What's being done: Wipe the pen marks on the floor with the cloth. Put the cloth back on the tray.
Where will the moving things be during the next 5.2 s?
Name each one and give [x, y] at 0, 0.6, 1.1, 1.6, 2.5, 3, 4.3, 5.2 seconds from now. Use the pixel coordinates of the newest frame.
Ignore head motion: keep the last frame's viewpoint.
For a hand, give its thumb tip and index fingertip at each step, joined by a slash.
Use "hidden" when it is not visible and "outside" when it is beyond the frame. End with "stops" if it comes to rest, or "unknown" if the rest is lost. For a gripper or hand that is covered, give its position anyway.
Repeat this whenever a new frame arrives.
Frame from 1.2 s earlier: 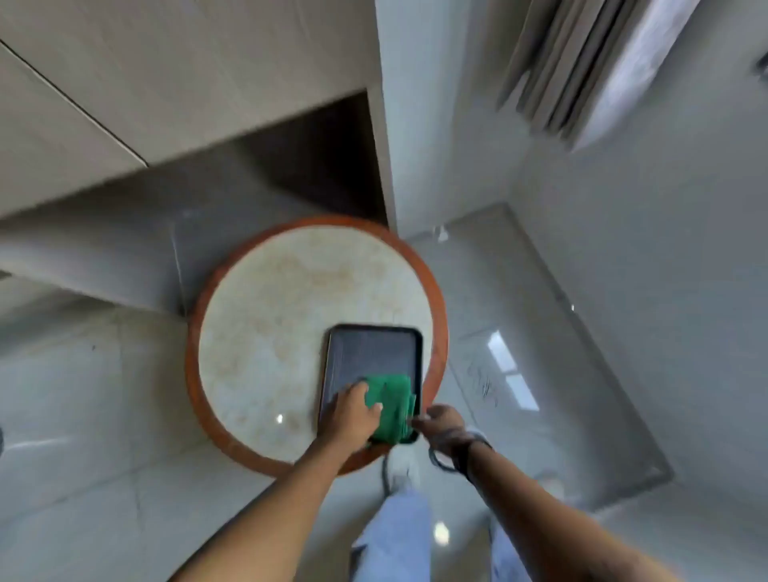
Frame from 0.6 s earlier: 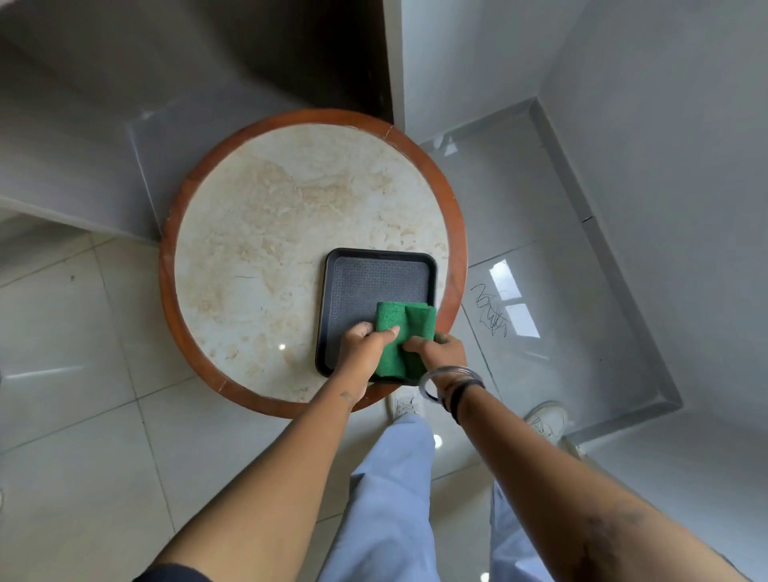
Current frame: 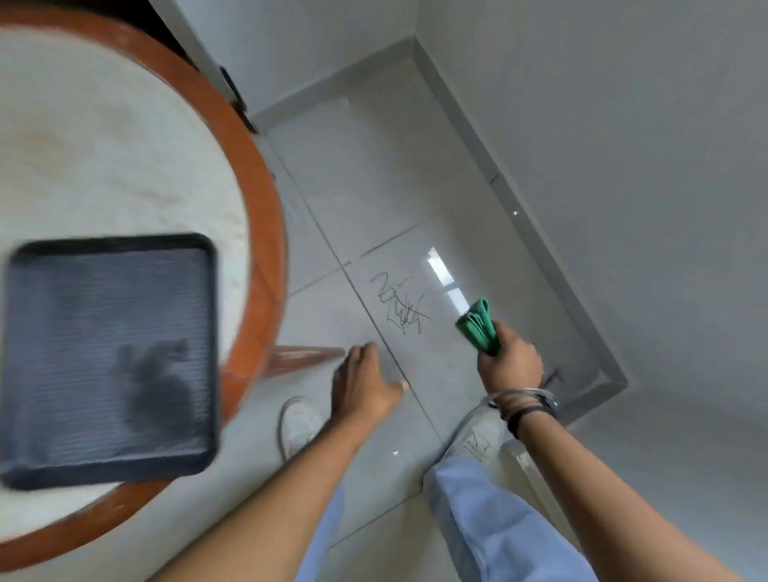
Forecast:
green folded cloth: [479, 328] [410, 329] [410, 316] [424, 307] [402, 311] [406, 310] [437, 336] [92, 387]
left hand: [407, 384]/[373, 353] [376, 373]/[348, 318] [375, 372]/[346, 318] [376, 372]/[347, 318] [374, 369]/[347, 317] [376, 368]/[349, 315] [374, 365]/[370, 352] [71, 380]/[63, 367]
right hand: [491, 358]/[486, 343] [400, 360]/[408, 332] [409, 334]/[413, 310] [417, 337]/[421, 312] [403, 327]/[398, 307] [409, 336]/[406, 316] [442, 359]/[436, 350] [91, 414]/[140, 387]

